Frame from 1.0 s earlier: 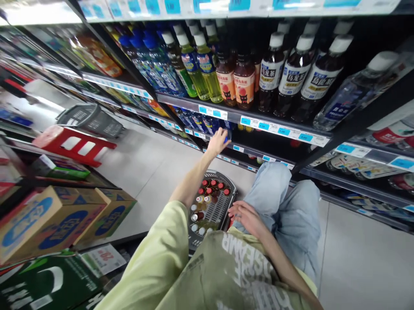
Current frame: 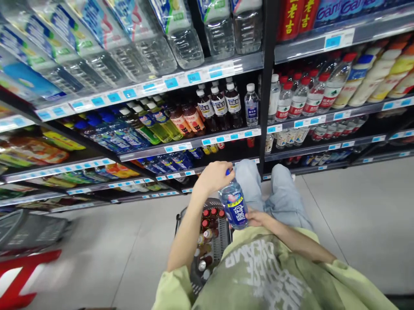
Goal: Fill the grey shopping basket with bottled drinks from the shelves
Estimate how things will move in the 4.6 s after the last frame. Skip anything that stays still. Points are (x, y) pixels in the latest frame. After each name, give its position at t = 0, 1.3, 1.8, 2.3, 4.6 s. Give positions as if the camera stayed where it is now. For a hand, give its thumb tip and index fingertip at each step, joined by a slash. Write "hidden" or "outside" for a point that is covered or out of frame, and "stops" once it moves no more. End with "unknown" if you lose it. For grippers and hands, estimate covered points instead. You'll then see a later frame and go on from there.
blue-capped Mizone drink bottle: (234, 202) (235, 192) (237, 192) (227, 220) (215, 223)
left hand: (233, 171)/(230, 176) (232, 167)/(226, 173) (220, 173)/(220, 177) (204, 214)/(202, 216) (212, 204)/(211, 207)

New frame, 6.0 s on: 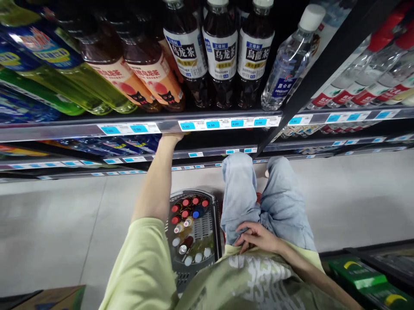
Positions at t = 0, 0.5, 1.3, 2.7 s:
yellow drink bottle: hidden (192, 145) (248, 214) (214, 244)
left hand: (190, 125)/(187, 122) (194, 142)/(186, 143) (263, 212)/(256, 213) (187, 263)/(186, 262)
right hand: (241, 235)/(236, 234) (241, 238)/(235, 236) (257, 224)/(244, 246) (249, 243)/(245, 239)

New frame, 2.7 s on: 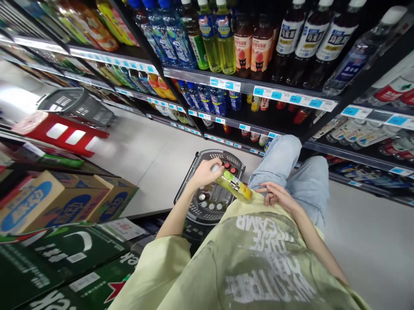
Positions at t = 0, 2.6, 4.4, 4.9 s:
yellow drink bottle: (234, 184) (224, 199) (215, 199) (215, 199)
blue-capped Mizone drink bottle: hidden hidden (211, 98) (239, 109)
left hand: (223, 167)/(220, 170) (225, 197)/(226, 194) (263, 183)/(269, 172) (262, 179)/(263, 172)
right hand: (265, 186)/(260, 187) (261, 182)/(259, 184) (202, 91)/(208, 94) (234, 110)/(244, 105)

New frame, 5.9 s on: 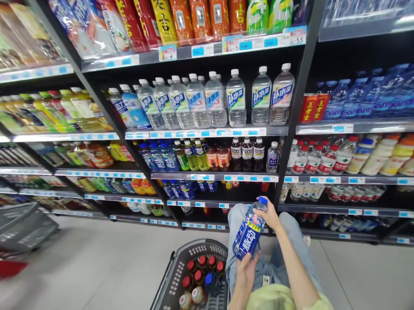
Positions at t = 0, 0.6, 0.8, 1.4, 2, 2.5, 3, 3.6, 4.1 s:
blue-capped Mizone drink bottle: (250, 230) (251, 234) (248, 234) (250, 231) (261, 233) (262, 244) (261, 248) (255, 252) (235, 257)
left hand: (248, 252)/(244, 244) (238, 250)/(249, 255) (231, 249)/(250, 260) (232, 243)/(250, 248) (254, 256)/(249, 241) (251, 262)/(254, 249) (264, 271)/(262, 255) (248, 257)/(256, 255) unknown
right hand: (254, 210)/(257, 199) (254, 206)/(260, 207) (251, 202)/(256, 206) (251, 201)/(258, 205) (259, 206)/(263, 203) (261, 213)/(261, 210) (244, 217)/(250, 217) (241, 219)/(246, 219) (228, 223)/(232, 224)

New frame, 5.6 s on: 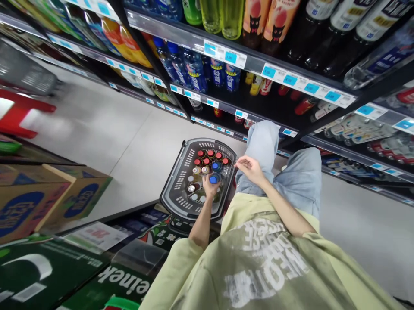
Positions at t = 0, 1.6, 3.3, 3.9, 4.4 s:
small white and red drink bottle: hidden hidden (271, 105) (283, 155) (291, 172)
left hand: (219, 181)/(213, 175) (227, 165)/(229, 164) (255, 154)/(254, 148) (273, 168)/(265, 149) (282, 188)/(281, 173)
right hand: (236, 164)/(238, 163) (243, 149)/(243, 150) (265, 103)/(272, 98) (297, 140)/(297, 138) (310, 155)/(306, 159)

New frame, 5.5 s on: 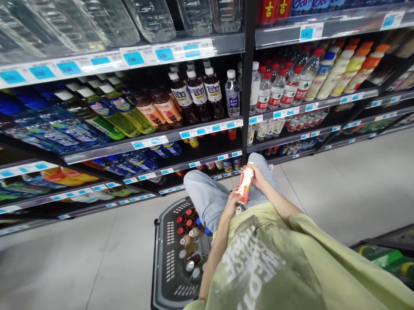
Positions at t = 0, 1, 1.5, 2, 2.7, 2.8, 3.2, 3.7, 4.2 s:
small white and red drink bottle: (245, 184) (245, 185) (244, 190) (246, 181) (243, 182) (242, 181) (244, 182) (236, 199) (198, 248)
left hand: (242, 195)/(244, 189) (251, 203)/(243, 189) (235, 196)/(249, 197) (236, 187)/(238, 189) (228, 186)/(245, 192) (228, 187)/(245, 193) (232, 185)/(243, 193) (225, 202)/(226, 194) (192, 238)/(189, 238)
right hand: (245, 163)/(245, 167) (242, 167)/(245, 169) (247, 167)/(248, 170) (247, 164)/(249, 167) (242, 172)/(244, 166) (242, 173)/(243, 166) (241, 173)/(242, 167) (232, 197)/(231, 182) (213, 254)/(203, 239)

